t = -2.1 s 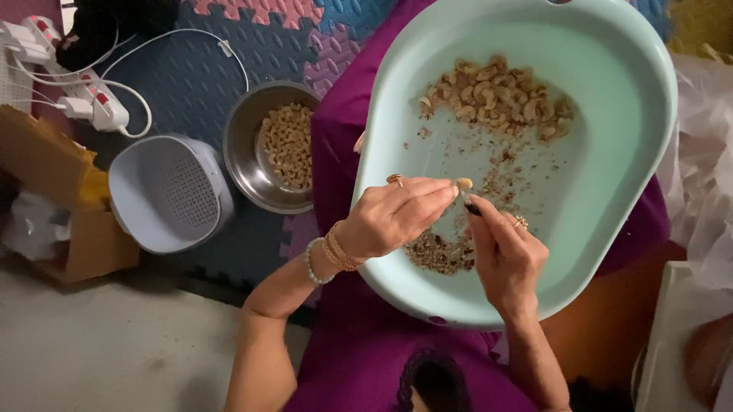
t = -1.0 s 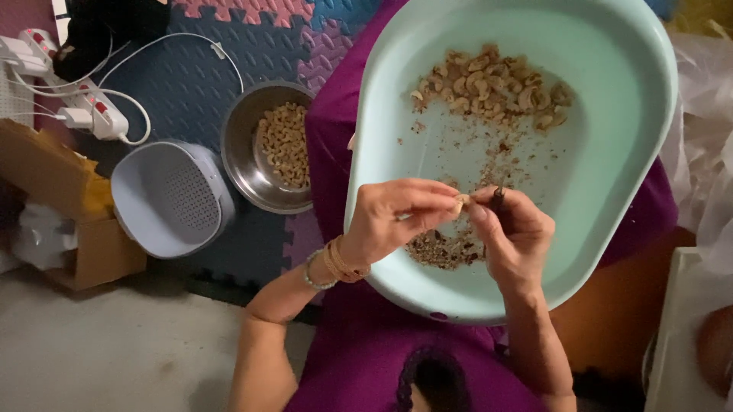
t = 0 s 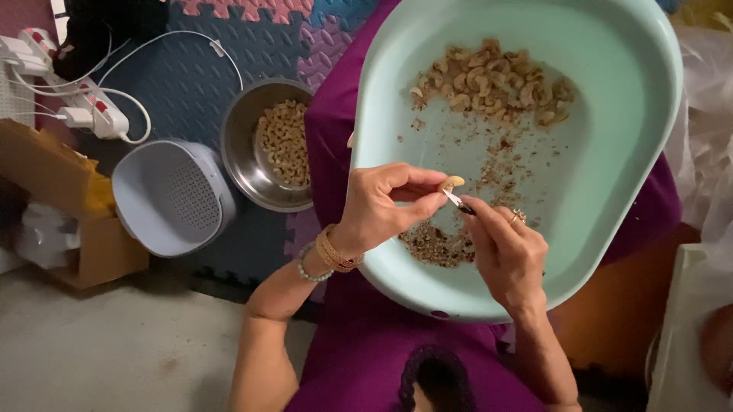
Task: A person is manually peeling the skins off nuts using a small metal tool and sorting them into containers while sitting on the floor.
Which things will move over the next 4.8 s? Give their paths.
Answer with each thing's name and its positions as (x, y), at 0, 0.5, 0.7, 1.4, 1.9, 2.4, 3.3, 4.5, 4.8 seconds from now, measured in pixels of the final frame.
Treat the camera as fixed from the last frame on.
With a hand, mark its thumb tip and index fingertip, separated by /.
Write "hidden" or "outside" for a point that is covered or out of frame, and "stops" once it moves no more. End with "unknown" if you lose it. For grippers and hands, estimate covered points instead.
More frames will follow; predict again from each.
small black-handled peeling knife: (465, 207) (466, 207) (465, 204) (473, 204) (469, 204) (484, 192) (490, 191) (482, 203) (467, 203)
right hand: (476, 214)/(465, 199) (476, 212)/(464, 199) (475, 211)/(464, 196) (482, 209)/(471, 197) (476, 208)/(465, 195) (474, 206)/(467, 191) (490, 196)/(486, 186) (486, 208)/(466, 200) (474, 209)/(466, 192)

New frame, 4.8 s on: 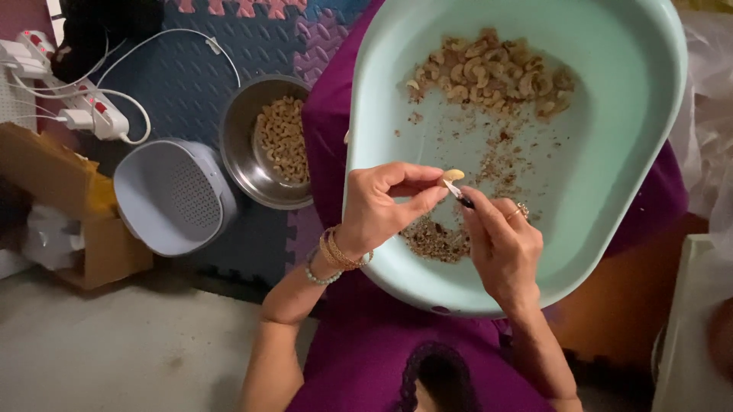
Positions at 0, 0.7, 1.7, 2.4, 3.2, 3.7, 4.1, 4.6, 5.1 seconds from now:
small black-handled peeling knife: (466, 201) (492, 204) (504, 218) (513, 206) (515, 211) (512, 202) (487, 205) (487, 202) (510, 203)
cashew nut: (452, 176) (462, 195) (467, 195) (487, 201) (480, 198) (486, 199) (481, 179) (478, 179) (474, 187)
left hand: (442, 194)/(440, 175) (455, 200)/(463, 182) (468, 206)/(465, 189) (476, 199)/(486, 185) (465, 194)/(483, 178) (474, 201)/(479, 184) (469, 196)/(464, 181) (470, 196)/(465, 183) (461, 197)/(460, 184)
right hand: (474, 207)/(465, 190) (466, 208)/(467, 200) (475, 212)/(482, 198) (497, 201)/(495, 205) (510, 214)/(494, 199) (501, 209)/(491, 194) (495, 211)/(481, 196) (495, 210)/(483, 192) (513, 206)/(497, 192)

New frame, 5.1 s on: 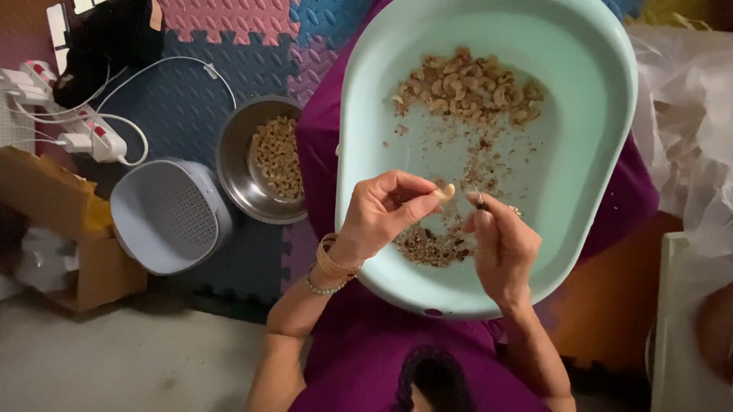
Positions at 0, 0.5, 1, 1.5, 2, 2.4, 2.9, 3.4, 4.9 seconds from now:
small black-handled peeling knife: (482, 206) (488, 208) (504, 202) (493, 207) (497, 217) (503, 220) (492, 219) (463, 221) (461, 211)
cashew nut: hidden (433, 187) (433, 187) (453, 191) (456, 218) (451, 213) (459, 204) (452, 207) (448, 197)
left hand: (434, 202)/(433, 190) (321, 182)/(321, 173) (411, 182)/(418, 170) (448, 203)/(453, 187) (452, 230)/(466, 201) (444, 223)/(458, 206) (449, 214)/(457, 189) (449, 227)/(459, 190) (443, 214)/(451, 190)
right hand: (485, 209)/(469, 196) (478, 212)/(474, 194) (496, 206)/(492, 190) (472, 212)/(480, 197) (473, 221)/(472, 209) (481, 221)/(483, 205) (465, 219)/(467, 220) (466, 225)/(460, 213) (475, 214)/(465, 199)

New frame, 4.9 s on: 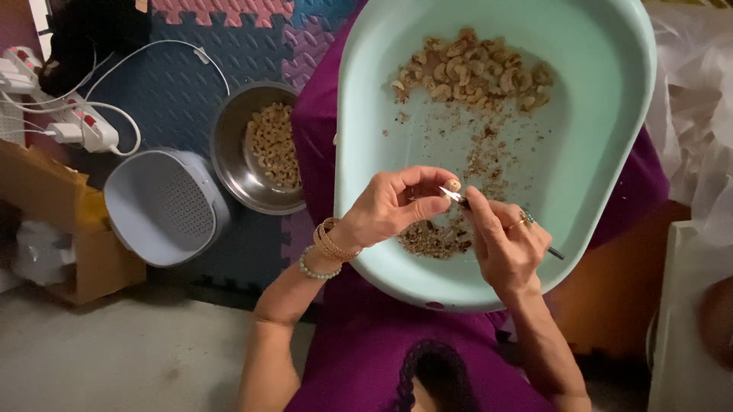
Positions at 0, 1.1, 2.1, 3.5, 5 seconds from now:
small black-handled peeling knife: (465, 203) (469, 219) (482, 208) (498, 195) (463, 223)
cashew nut: (451, 188) (457, 207) (456, 199) (455, 203) (445, 205)
left hand: (445, 206)/(454, 181) (453, 227)/(464, 190) (460, 220)/(458, 182) (441, 209)/(445, 195) (438, 217)/(448, 192)
right hand: (479, 206)/(469, 189) (476, 221)/(457, 218) (469, 216)/(467, 206) (470, 203)/(476, 191) (473, 226)/(458, 217)

